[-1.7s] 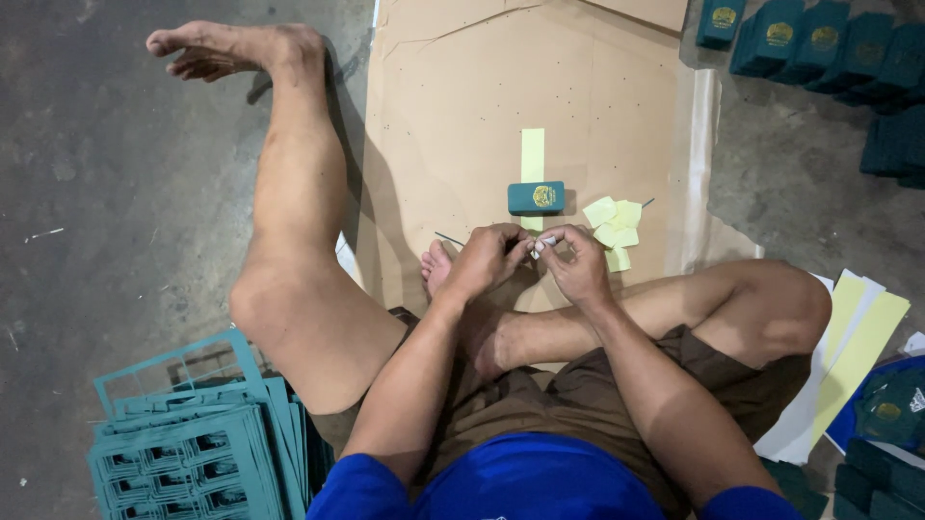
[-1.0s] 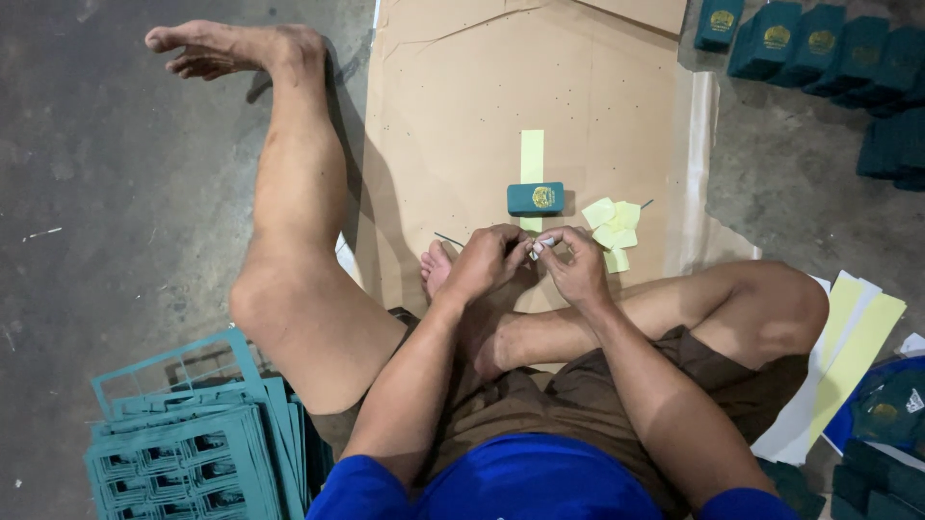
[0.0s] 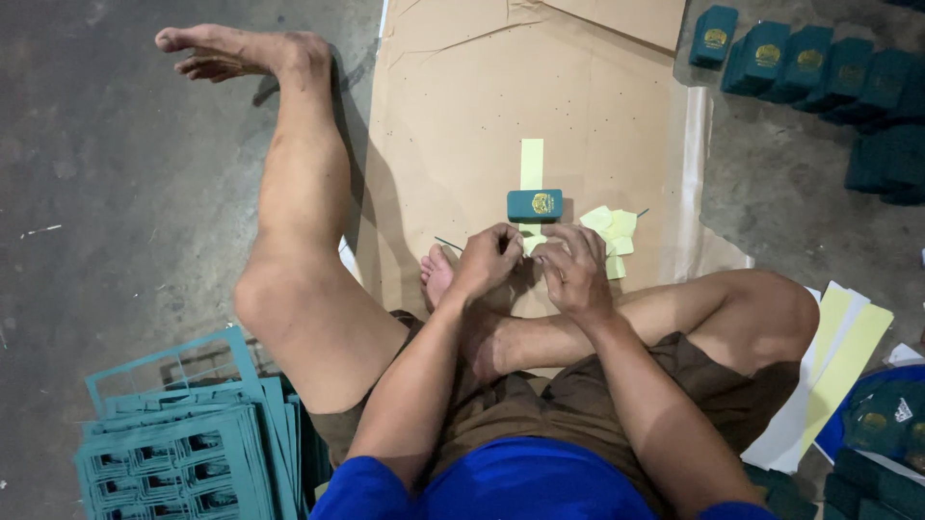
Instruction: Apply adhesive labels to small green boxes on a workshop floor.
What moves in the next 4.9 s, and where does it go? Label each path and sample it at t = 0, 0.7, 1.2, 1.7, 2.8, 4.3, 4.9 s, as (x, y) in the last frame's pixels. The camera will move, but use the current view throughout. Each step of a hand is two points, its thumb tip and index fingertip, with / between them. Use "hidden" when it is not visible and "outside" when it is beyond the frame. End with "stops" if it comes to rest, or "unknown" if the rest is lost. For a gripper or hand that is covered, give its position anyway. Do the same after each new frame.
yellow-backed white label strip: (532, 185) (529, 189) (532, 223) stops
small yellow backing paper piece: (535, 244) (538, 246) (549, 258) (549, 270) (608, 233) hidden hidden
left hand: (523, 241)/(520, 245) (525, 238)/(520, 231) (514, 238)/(517, 256) (530, 259)/(536, 272) (510, 256)/(500, 266) (508, 216)/(511, 180) (521, 194)/(510, 186)
right hand: (544, 261)/(540, 253) (546, 258)/(563, 222) (541, 265)/(547, 252) (539, 272)/(545, 271) (594, 239)/(612, 209) (554, 213)/(551, 195) (556, 212)/(551, 195)

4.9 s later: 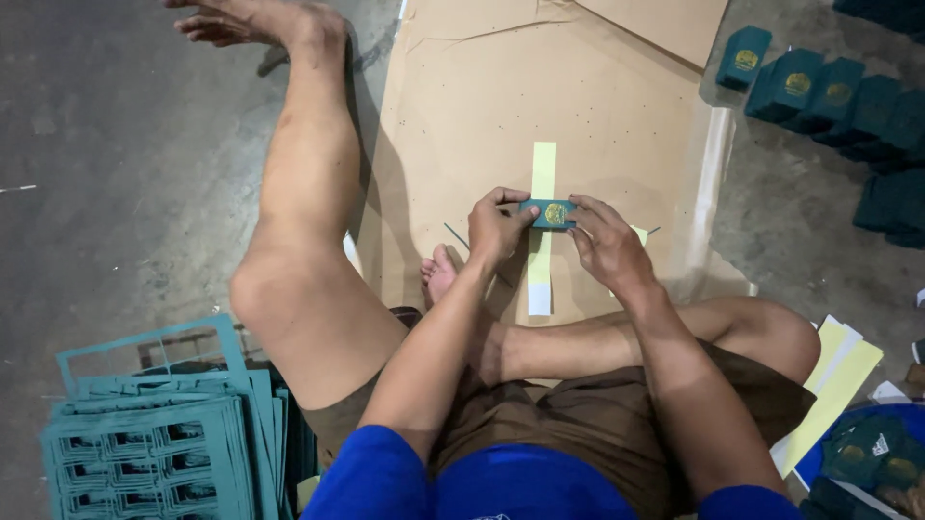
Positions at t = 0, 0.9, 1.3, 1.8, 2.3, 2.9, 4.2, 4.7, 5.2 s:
yellow-backed white label strip: (541, 237) (540, 239) (535, 255) (539, 245) (541, 248) (534, 259) (539, 249) stops
left hand: (535, 208)/(524, 198) (531, 211)/(527, 199) (530, 210)/(526, 192) (532, 218)/(523, 203) (534, 222)/(532, 213) (531, 217)/(528, 189) (526, 239)/(533, 229) (521, 240)/(533, 231) (532, 236)/(532, 225)
right hand: (573, 231)/(569, 214) (544, 178)/(550, 159) (546, 196)/(552, 191) (546, 177)/(554, 182) (543, 162)/(556, 168) (551, 207)/(548, 201) (557, 232)/(550, 224) (550, 235)/(547, 225) (549, 235)/(553, 226)

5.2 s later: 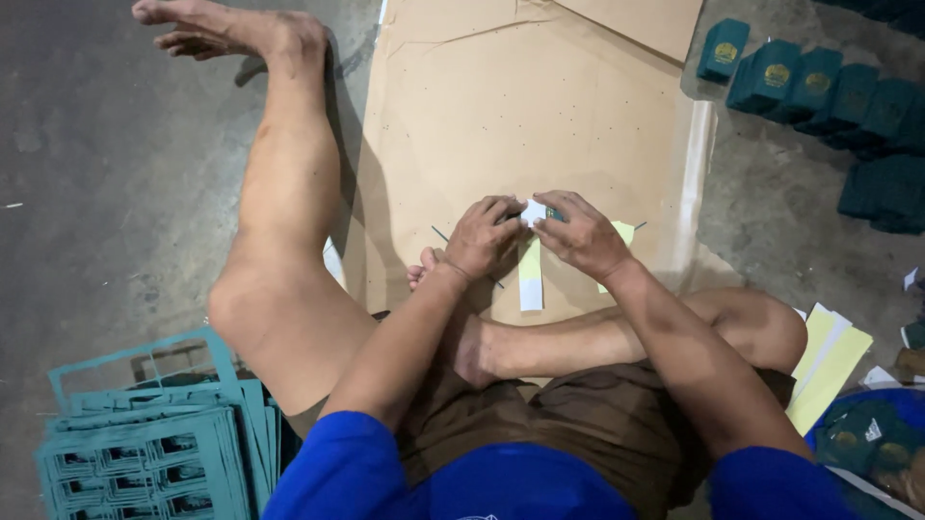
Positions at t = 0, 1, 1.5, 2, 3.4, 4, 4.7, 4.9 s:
yellow-backed white label strip: (530, 248) (530, 244) (533, 220) (533, 216) (533, 202) (531, 200) (527, 191) (533, 198)
left hand: (522, 234)/(522, 224) (518, 235)/(521, 224) (521, 238)/(519, 227) (523, 241)/(520, 227) (528, 222)/(517, 221) (527, 212)/(513, 216) (525, 242)/(530, 201) (531, 220)/(532, 198)
right hand: (539, 233)/(542, 223) (546, 267)/(540, 261) (550, 234)/(543, 222) (550, 230)/(545, 220) (539, 222)/(544, 213) (539, 212)/(550, 208) (539, 211)/(565, 199) (540, 210)/(564, 199)

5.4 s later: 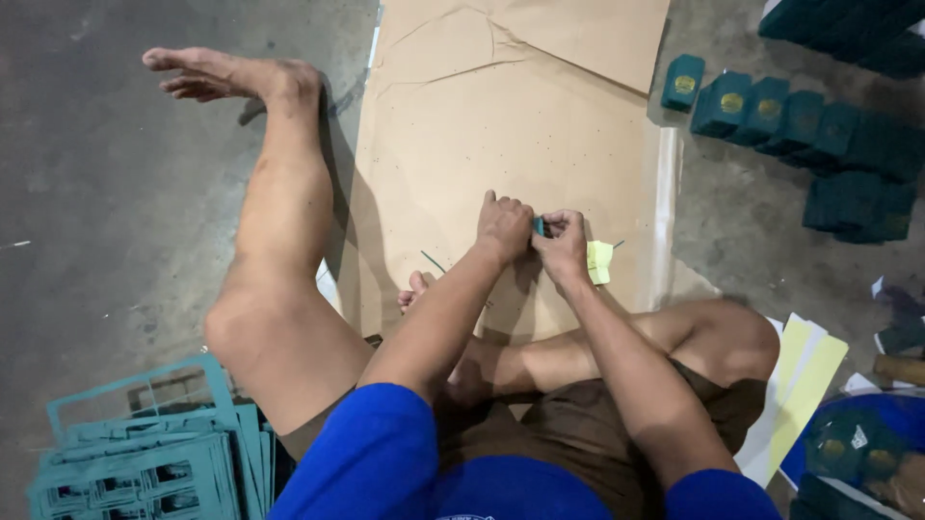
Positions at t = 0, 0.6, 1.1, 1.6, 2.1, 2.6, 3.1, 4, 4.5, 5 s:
green box-shaped stack of tags: (536, 225) (535, 234) (524, 242) (528, 235) (514, 246) (559, 229) (792, 176) hidden hidden hidden
yellow-backed white label strip: hidden hidden hidden (520, 228) (534, 227) (549, 227) (793, 171) hidden hidden hidden
left hand: (524, 230)/(524, 229) (521, 239)/(520, 227) (519, 256)/(518, 217) (513, 251)/(518, 208) (518, 267)/(512, 213) (538, 276)/(519, 209) (537, 279)/(506, 204) (518, 230)/(501, 215) (519, 229)/(503, 211) (517, 223)/(507, 208)
right hand: (534, 235)/(555, 221) (530, 240)/(533, 210) (542, 256)/(526, 215) (535, 264)/(532, 210) (520, 273)/(509, 214) (559, 248)/(575, 200) (814, 184)/(798, 189) unknown

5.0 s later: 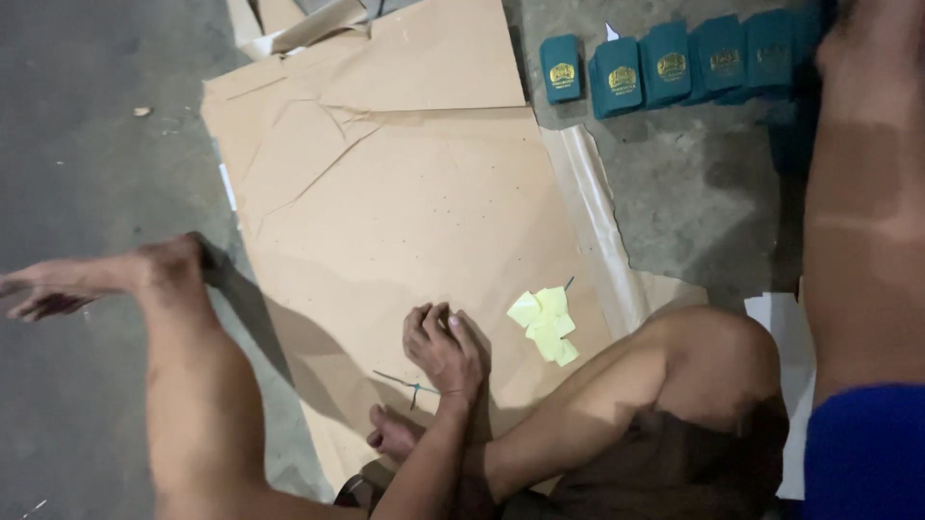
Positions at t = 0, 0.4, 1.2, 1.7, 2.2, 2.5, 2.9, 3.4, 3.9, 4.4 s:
yellow-backed white label strip: hidden hidden (780, 360) (775, 362) (787, 359) (873, 370) (921, 342) (435, 346) (414, 338) (428, 357)
left hand: (454, 324)/(439, 311) (447, 324)/(438, 314) (446, 334)/(440, 325) (453, 340)/(448, 331) (453, 341)/(446, 334) (454, 344)/(447, 337) (456, 339)/(446, 330) (442, 339)/(448, 328) (422, 330)/(381, 321) (393, 375)/(374, 343)

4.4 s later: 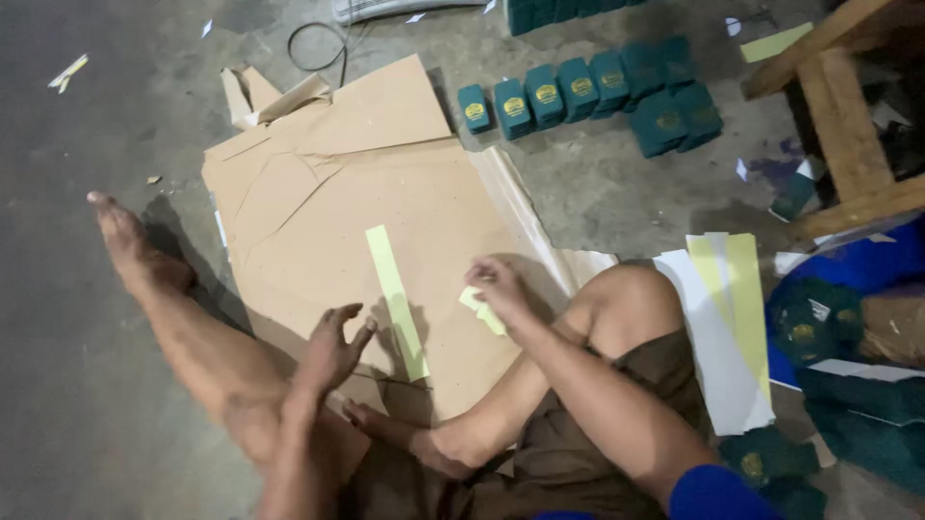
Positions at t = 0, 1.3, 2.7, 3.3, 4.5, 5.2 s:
yellow-backed white label strip: (396, 302) (396, 302) (396, 302) (396, 302) (385, 305) (362, 302)
green box-shaped stack of tags: (512, 108) (500, 82) (505, 89) (505, 98) (418, 255) (365, 287)
left hand: (376, 328)/(359, 309) (488, 112)/(487, 103) (493, 133)/(486, 123) (496, 153)/(488, 133) (429, 371)/(393, 333) (406, 335)/(373, 300)
right hand: (472, 279)/(472, 267) (509, 154)/(513, 148) (497, 157)/(498, 147) (497, 162)/(498, 150) (451, 276)/(444, 232) (416, 303)/(392, 246)

